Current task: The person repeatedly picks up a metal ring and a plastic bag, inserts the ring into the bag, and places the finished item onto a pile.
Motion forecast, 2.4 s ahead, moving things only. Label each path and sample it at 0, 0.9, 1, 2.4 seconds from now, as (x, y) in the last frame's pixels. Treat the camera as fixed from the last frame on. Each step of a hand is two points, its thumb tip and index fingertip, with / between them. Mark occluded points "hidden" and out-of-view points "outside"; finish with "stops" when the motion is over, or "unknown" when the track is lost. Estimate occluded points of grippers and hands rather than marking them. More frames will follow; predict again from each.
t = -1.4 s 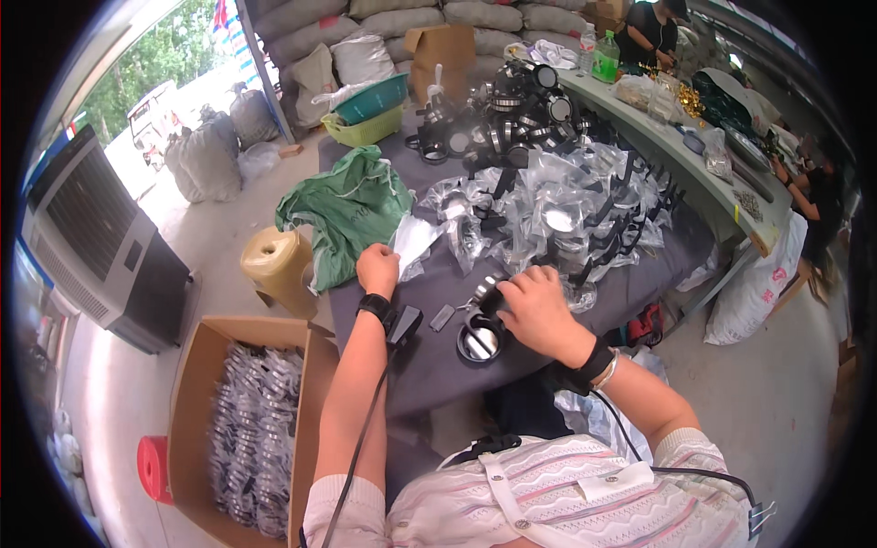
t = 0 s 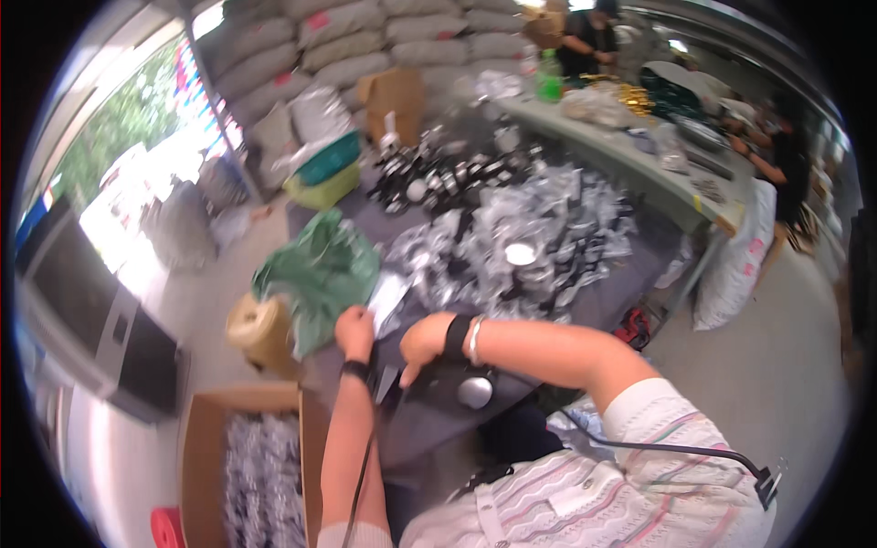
black metal ring with stem: hidden (443, 330) (442, 332) (412, 351)
clear plastic bag: (386, 301) (389, 300) (383, 302) (397, 368)
left hand: (370, 312)/(366, 313) (368, 308)/(370, 308) (367, 310)/(368, 310) (402, 351)/(400, 351)
right hand: (408, 388)/(421, 364) (459, 359)/(459, 349) (460, 359)/(458, 348) (432, 376)/(416, 359)

